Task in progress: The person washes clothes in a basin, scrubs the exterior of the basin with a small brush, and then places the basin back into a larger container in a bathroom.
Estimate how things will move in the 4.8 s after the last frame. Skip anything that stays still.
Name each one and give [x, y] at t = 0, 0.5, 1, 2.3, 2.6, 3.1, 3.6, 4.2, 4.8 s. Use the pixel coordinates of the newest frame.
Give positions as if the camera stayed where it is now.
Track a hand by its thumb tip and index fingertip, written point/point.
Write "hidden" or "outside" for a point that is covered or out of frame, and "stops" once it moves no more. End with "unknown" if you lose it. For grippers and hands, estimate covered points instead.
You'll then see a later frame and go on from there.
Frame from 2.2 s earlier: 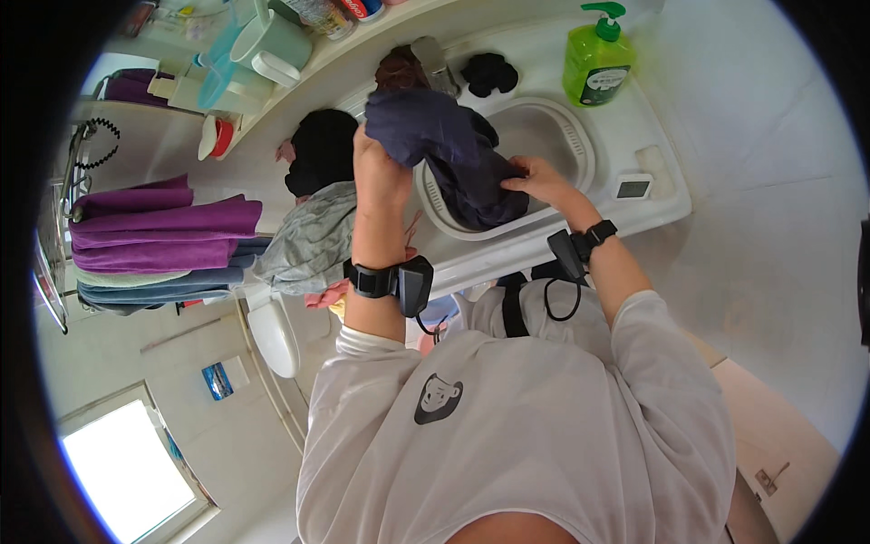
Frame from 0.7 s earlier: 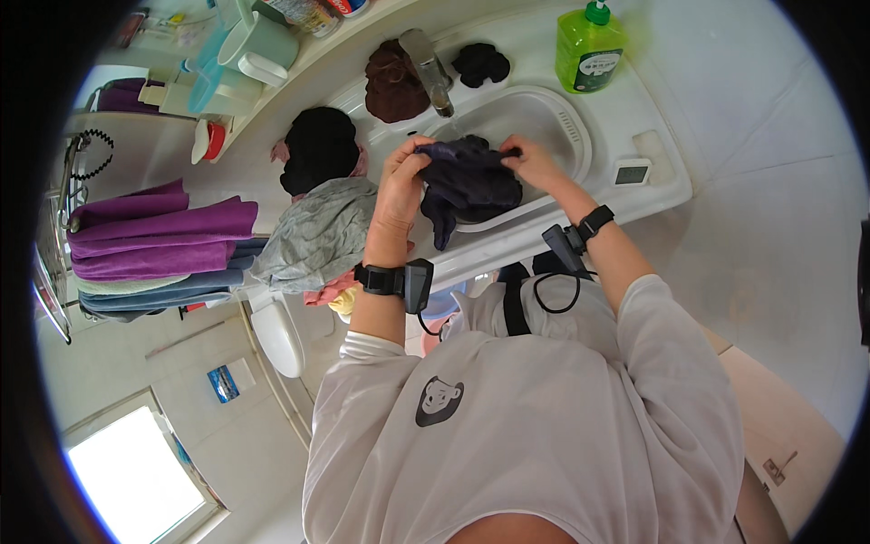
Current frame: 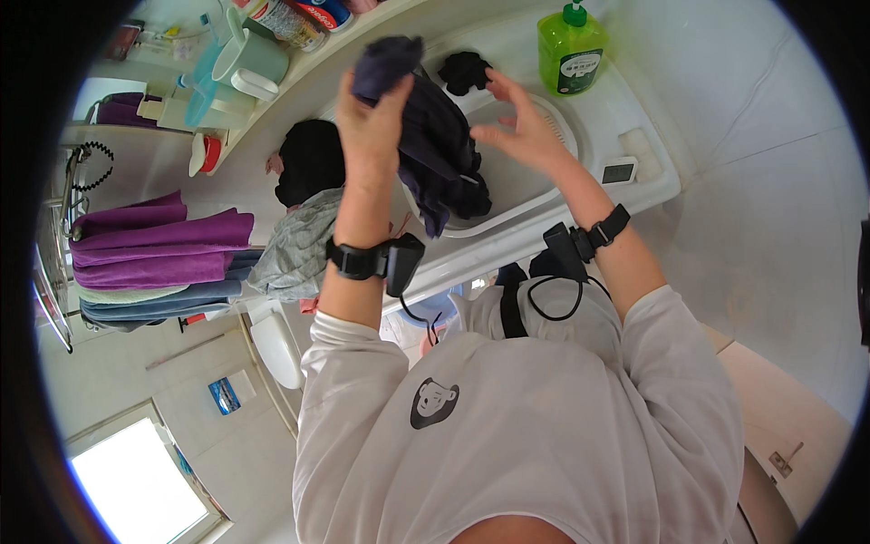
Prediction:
dark navy garment: [432, 139] [446, 128] [494, 178] [463, 162] [457, 138] [495, 179] stops
left hand: [409, 76]/[389, 58] [414, 78]/[400, 60] [484, 192]/[459, 154] [421, 111]/[435, 123] [401, 88]/[428, 89] [492, 179]/[475, 156] [470, 154]/[460, 154] [476, 160]/[464, 161] [482, 171]/[468, 169]
right hand: [473, 137]/[493, 73] [473, 180]/[477, 141] [495, 213]/[489, 179] [488, 180]/[505, 147] [498, 179]/[496, 155] [497, 208]/[496, 177] unknown

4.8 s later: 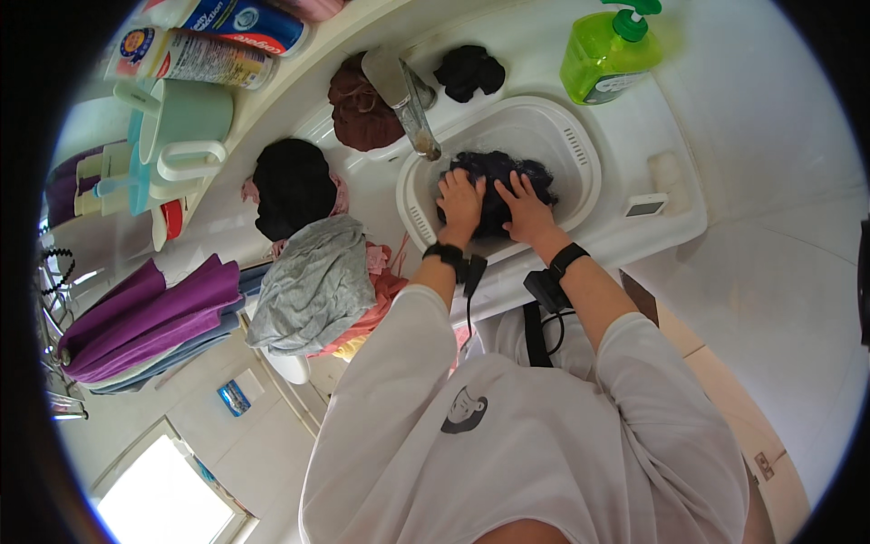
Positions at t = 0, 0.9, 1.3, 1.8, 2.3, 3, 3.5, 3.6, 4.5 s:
dark navy garment: [495, 190] [498, 203] [486, 203] [450, 203] [456, 189] [492, 194] [492, 194] [489, 194] [495, 203]
left hand: [485, 179]/[468, 176] [456, 201]/[462, 182] [470, 187]/[463, 157] [319, 166]/[357, 135] [356, 174]/[370, 136] [496, 204]/[472, 173] [486, 168]/[460, 161] [482, 160]/[464, 160] [487, 179]/[474, 171]
right hand: [509, 225]/[498, 181] [475, 222]/[472, 189] [497, 201]/[480, 178] [520, 151]/[510, 97] [507, 120]/[514, 82] [507, 205]/[507, 175] [497, 172]/[506, 159] [498, 162]/[508, 152] [503, 182]/[505, 167]

